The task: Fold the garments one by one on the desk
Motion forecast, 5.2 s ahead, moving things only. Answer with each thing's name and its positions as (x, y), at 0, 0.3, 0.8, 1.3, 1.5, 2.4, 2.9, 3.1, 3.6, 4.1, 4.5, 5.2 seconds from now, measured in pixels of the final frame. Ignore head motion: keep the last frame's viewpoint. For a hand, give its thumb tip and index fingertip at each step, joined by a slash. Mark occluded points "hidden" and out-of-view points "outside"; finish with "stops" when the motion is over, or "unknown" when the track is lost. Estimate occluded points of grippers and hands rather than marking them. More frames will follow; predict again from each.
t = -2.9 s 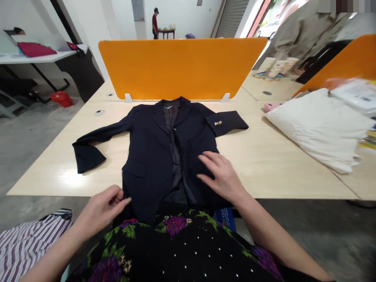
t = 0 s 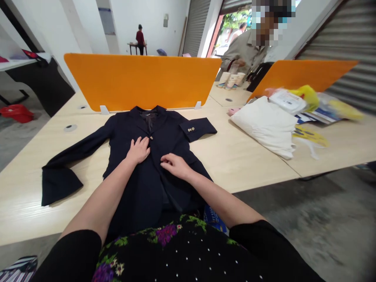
left hand: (149, 147)/(150, 139) (152, 146)/(153, 142) (163, 154)/(162, 152) (158, 156)/(157, 152) (158, 161)/(159, 152) (138, 150)/(137, 143) (136, 148)/(133, 142) (135, 148)/(131, 140) (134, 147)/(131, 141) (143, 165)/(144, 156) (143, 174)/(147, 167) (135, 210)/(147, 203)
right hand: (163, 164)/(162, 163) (194, 160)/(195, 157) (204, 175)/(205, 170) (187, 177)/(184, 169) (199, 171)/(198, 162) (167, 168)/(162, 168) unknown

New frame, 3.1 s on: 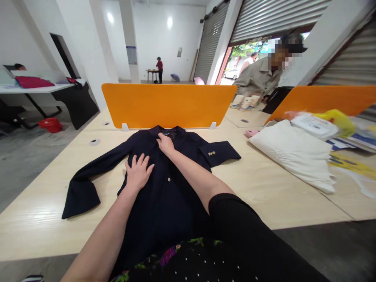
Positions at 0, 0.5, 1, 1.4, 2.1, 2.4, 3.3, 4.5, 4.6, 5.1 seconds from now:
navy blazer with gold buttons: (164, 184) (165, 183) (168, 183) (166, 184) (165, 184) (167, 199) (165, 191) (168, 187) stops
left hand: (153, 167)/(149, 158) (151, 165)/(148, 158) (160, 186)/(160, 175) (160, 196)/(164, 187) (151, 237)/(163, 230) (177, 270)/(175, 272) (159, 152)/(158, 146) (171, 149)/(170, 145) (178, 154)/(176, 147) (179, 157)/(177, 149)
right hand: (158, 141)/(158, 140) (164, 150)/(168, 153) (174, 167)/(170, 161) (162, 170)/(160, 168) (182, 195)/(180, 182) (188, 201)/(183, 193) (163, 156)/(162, 149) (310, 162)/(298, 160) (286, 151)/(282, 146) (221, 156)/(221, 152)

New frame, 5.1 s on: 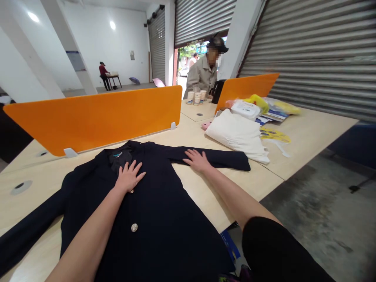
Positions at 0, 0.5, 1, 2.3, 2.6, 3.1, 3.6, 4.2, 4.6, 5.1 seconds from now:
navy blazer with gold buttons: (136, 215) (137, 216) (130, 228) (137, 217) (132, 223) stops
left hand: (144, 172)/(141, 162) (141, 171)/(138, 163) (145, 196)/(145, 183) outside (112, 182)/(107, 176) (103, 184)/(97, 174) (104, 186)/(101, 176) (102, 204)/(99, 190) (101, 190)/(100, 180) (125, 238)/(125, 216)
right hand: (186, 158)/(186, 153) (223, 151)/(226, 151) (123, 148)/(126, 146) (134, 176)/(133, 168) (143, 157)/(140, 158) (150, 161)/(149, 155) (137, 171)/(138, 162) (153, 173)/(156, 160) (153, 165)/(156, 155) (154, 203)/(152, 188)

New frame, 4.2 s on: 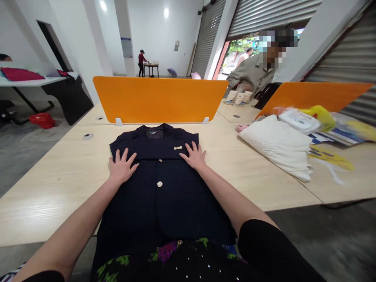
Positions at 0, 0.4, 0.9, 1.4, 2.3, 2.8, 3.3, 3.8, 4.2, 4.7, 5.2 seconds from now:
navy blazer with gold buttons: (160, 182) (160, 182) (160, 182) (160, 182) (160, 176) (164, 210) (156, 172) (155, 174) (155, 172) (155, 172) (157, 169)
left hand: (138, 163)/(136, 153) (137, 154)/(137, 147) (152, 189)/(153, 176) (149, 193)/(151, 180) (110, 212)/(121, 199) unknown
right hand: (179, 153)/(184, 144) (180, 147)/(184, 141) (177, 175)/(176, 164) (193, 230)/(173, 217) (218, 213)/(202, 201) (252, 224)/(237, 221) (188, 145)/(189, 145) (198, 154)/(196, 147) (182, 154)/(182, 145) (175, 157)/(175, 148) (199, 159)/(199, 161)

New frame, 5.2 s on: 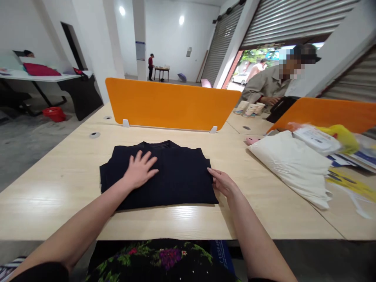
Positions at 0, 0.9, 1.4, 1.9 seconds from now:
navy blazer with gold buttons: (160, 177) (125, 190) (128, 206) (137, 196)
left hand: (154, 171)/(154, 160) (129, 219)/(138, 205) (81, 217)/(79, 200) (96, 208)/(82, 201)
right hand: (205, 170)/(204, 172) (121, 175)/(121, 165) (130, 184)/(130, 171) (149, 170)/(153, 162)

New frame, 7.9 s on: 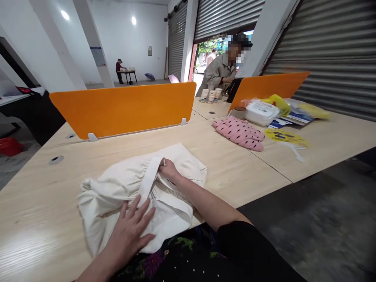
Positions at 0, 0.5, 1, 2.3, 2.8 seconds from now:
cream white jacket: (144, 197) (140, 189) (140, 189) (153, 184) (134, 204)
pink garment with black dashes: (240, 132) (239, 134) (238, 134) (236, 161) (236, 161)
left hand: (148, 223)/(153, 206) (129, 204)/(136, 193) (130, 203)/(136, 193) (93, 201)/(85, 196) (86, 143)/(93, 139)

